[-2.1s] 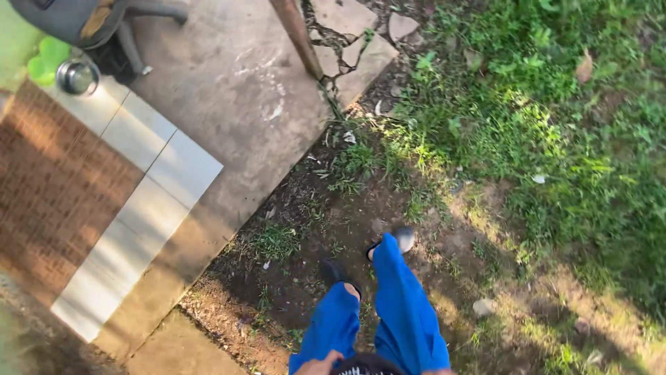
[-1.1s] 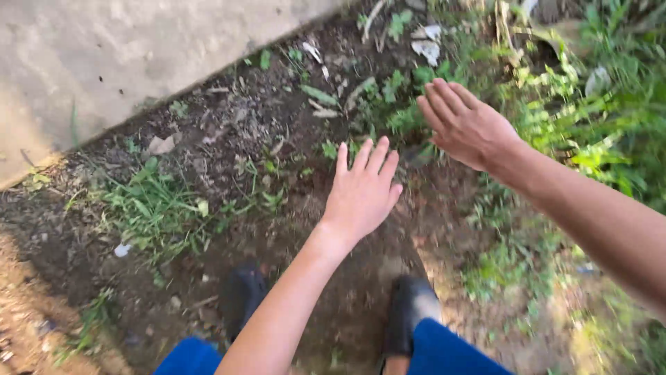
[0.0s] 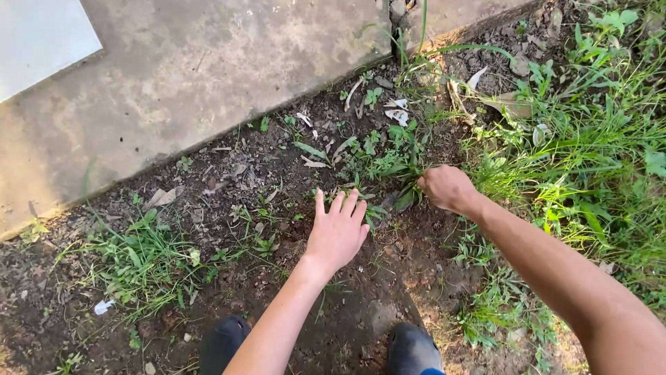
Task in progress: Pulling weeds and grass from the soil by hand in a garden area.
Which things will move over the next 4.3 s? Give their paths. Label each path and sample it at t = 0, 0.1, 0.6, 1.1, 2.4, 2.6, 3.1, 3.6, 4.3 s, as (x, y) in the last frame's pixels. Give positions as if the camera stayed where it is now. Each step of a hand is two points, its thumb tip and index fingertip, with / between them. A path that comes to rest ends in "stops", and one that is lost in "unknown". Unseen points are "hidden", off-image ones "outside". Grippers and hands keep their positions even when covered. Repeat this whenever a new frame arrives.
leafy weed clump with soil-covered roots: (409, 190) (408, 192) (407, 203) (406, 213) (406, 191) (397, 194) (449, 117) (403, 191) (402, 175)
left hand: (365, 228)/(359, 203) (363, 227)/(357, 201) (347, 210)/(347, 182) (354, 214)/(352, 184) (344, 195)/(339, 167) (356, 199)/(354, 170) (360, 169)/(350, 134) (345, 194)/(343, 162) (349, 192)/(347, 159)
right hand: (419, 180)/(434, 195) (418, 183)/(432, 198) (422, 198)/(429, 204) (422, 216)/(428, 226) (415, 195)/(428, 195) (418, 199)/(426, 197) (471, 135)/(482, 143) (413, 198)/(420, 201) (415, 188)/(418, 189)

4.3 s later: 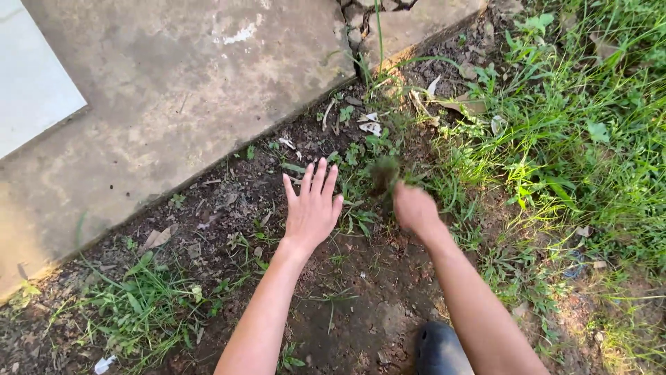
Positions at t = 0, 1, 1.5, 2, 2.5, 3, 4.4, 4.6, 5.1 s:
leafy weed clump with soil-covered roots: (385, 173) (397, 180) (413, 93) (395, 184) (414, 79) (399, 181) (412, 114) (444, 91) (387, 188)
left hand: (340, 196)/(332, 165) (340, 197)/(333, 168) (344, 193)/(335, 161) (354, 198)/(348, 169) (351, 188)/(342, 154) (353, 195)/(347, 164) (353, 193)/(342, 157) (351, 191)/(339, 155) (352, 203)/(344, 170)
right hand: (399, 184)/(401, 186) (403, 187)/(411, 192) (424, 147)/(420, 146) (402, 192)/(411, 196) (423, 130)/(425, 129) (407, 187)/(414, 191) (441, 121)/(441, 122) (462, 124)/(452, 123) (398, 191)/(403, 198)

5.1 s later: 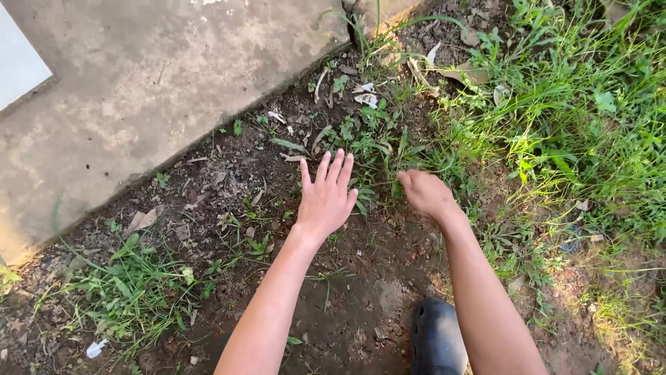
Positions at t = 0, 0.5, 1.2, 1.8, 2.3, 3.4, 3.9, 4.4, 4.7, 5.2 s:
leafy weed clump with soil-covered roots: (391, 172) (420, 79) (396, 180) (471, 35) (396, 165) (387, 177) (469, 43) (388, 174) (404, 74) (400, 161)
left hand: (355, 187)/(347, 152) (357, 180)/(345, 142) (357, 188)/(349, 154) (345, 162)/(339, 128) (340, 180)/(337, 148) (346, 188)/(342, 154) (349, 186)/(344, 152) (347, 188)/(341, 155) (343, 188)/(337, 155) (340, 190)/(333, 156)
right hand: (402, 175)/(407, 183) (460, 88)/(455, 95) (405, 178)/(411, 185) (464, 101)/(457, 108) (404, 173)/(412, 175) (391, 185)/(401, 193) (471, 100)/(466, 107) (404, 175)/(409, 180) (445, 81)/(446, 90) (408, 190)/(413, 192)

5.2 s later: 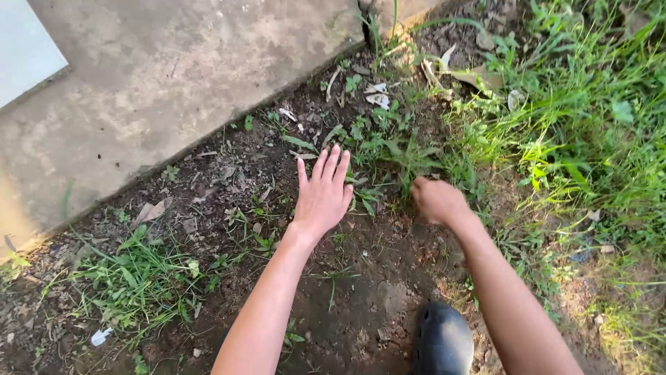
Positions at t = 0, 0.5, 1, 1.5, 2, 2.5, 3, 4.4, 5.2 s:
leafy weed clump with soil-covered roots: (410, 161) (411, 88) (373, 165) (110, 185) hidden hidden hidden hidden hidden
small green weed sprig: (265, 243) (265, 243) (265, 243) (265, 243) (265, 243) (265, 243) (265, 243) (265, 243) (278, 236)
left hand: (348, 188)/(343, 154) (343, 191)/(338, 158) (270, 230)/(253, 199) (142, 305)/(93, 287) (97, 326)/(39, 310) (197, 224)/(176, 187) (260, 201)/(255, 167) (251, 264)/(237, 233) (252, 269)/(233, 237)
right hand: (417, 192)/(421, 194) (440, 95)/(445, 98) (390, 171)/(398, 172) (158, 183)/(165, 172) (150, 267)/(120, 245) (268, 172)/(247, 147) (329, 186)/(320, 161) (290, 233)/(281, 225) (292, 230)/(300, 222)

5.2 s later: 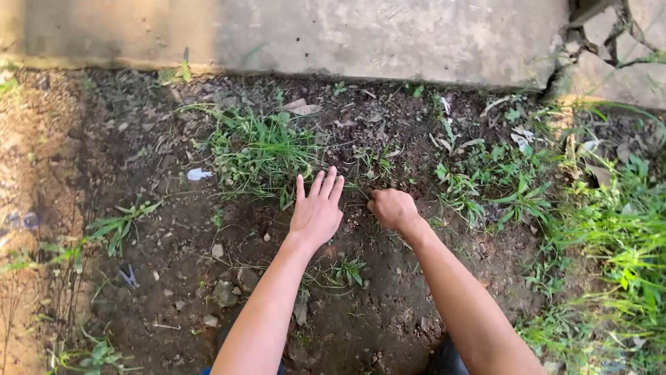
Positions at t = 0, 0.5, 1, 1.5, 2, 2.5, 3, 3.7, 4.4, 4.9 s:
small green weed sprig: (368, 198) (378, 202) (399, 153) (393, 193) (405, 165) (397, 194) (396, 165) hidden hidden hidden
small thin grass tuft: (364, 160) (364, 160) (364, 160) (364, 160) (364, 160) (364, 160) (364, 160) (361, 174) (358, 184) (374, 168)
left hand: (335, 210)/(338, 175) (339, 204)/(342, 170) (339, 202)/(339, 170) (341, 208)/(342, 174) (343, 204)/(345, 170) (327, 199)/(324, 165) (330, 196)/(328, 160) (288, 190)/(267, 149) (313, 197)/(307, 158) (320, 198)/(314, 158)
right hand: (372, 202)/(377, 200) (383, 205)/(391, 209) (410, 150)/(415, 160) (402, 202)/(402, 205) (412, 162)/(408, 164) (401, 197)/(402, 197) (399, 167)/(400, 165) (340, 153)/(336, 131) (362, 189)/(370, 194) (374, 176)/(382, 182)

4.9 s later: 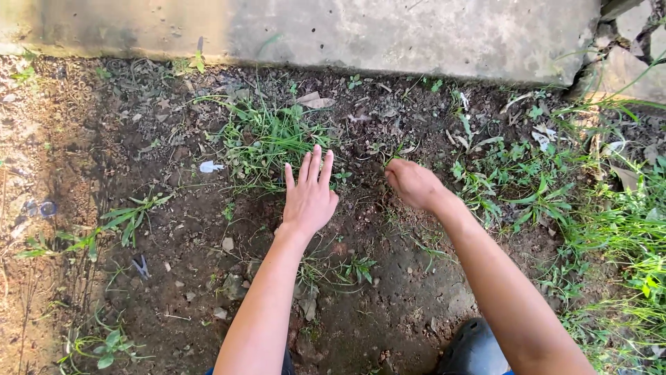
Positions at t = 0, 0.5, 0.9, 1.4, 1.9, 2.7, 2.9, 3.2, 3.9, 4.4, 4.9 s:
small broadleaf seedling: (342, 177) (342, 177) (342, 177) (342, 177) (342, 172) (365, 146) (394, 103) (384, 179) (393, 166) (401, 155) hidden
left hand: (330, 192)/(326, 151) (334, 192)/(330, 150) (335, 191)/(331, 151) (312, 190)/(298, 148) (311, 192)/(303, 152) (324, 182)/(321, 143) (332, 172)/(330, 132) (340, 174)/(339, 135) (343, 173)/(344, 135) (328, 162)/(323, 126) (345, 154)/(344, 129)
right hand: (386, 173)/(394, 180) (404, 155)/(402, 155) (398, 166)/(399, 164) (352, 148)/(350, 134) (351, 180)/(342, 167) (361, 151)/(367, 150) (385, 115)/(387, 115) (395, 185)/(388, 181) (411, 162)/(408, 163) (406, 160)/(409, 164) (398, 155)/(392, 147)

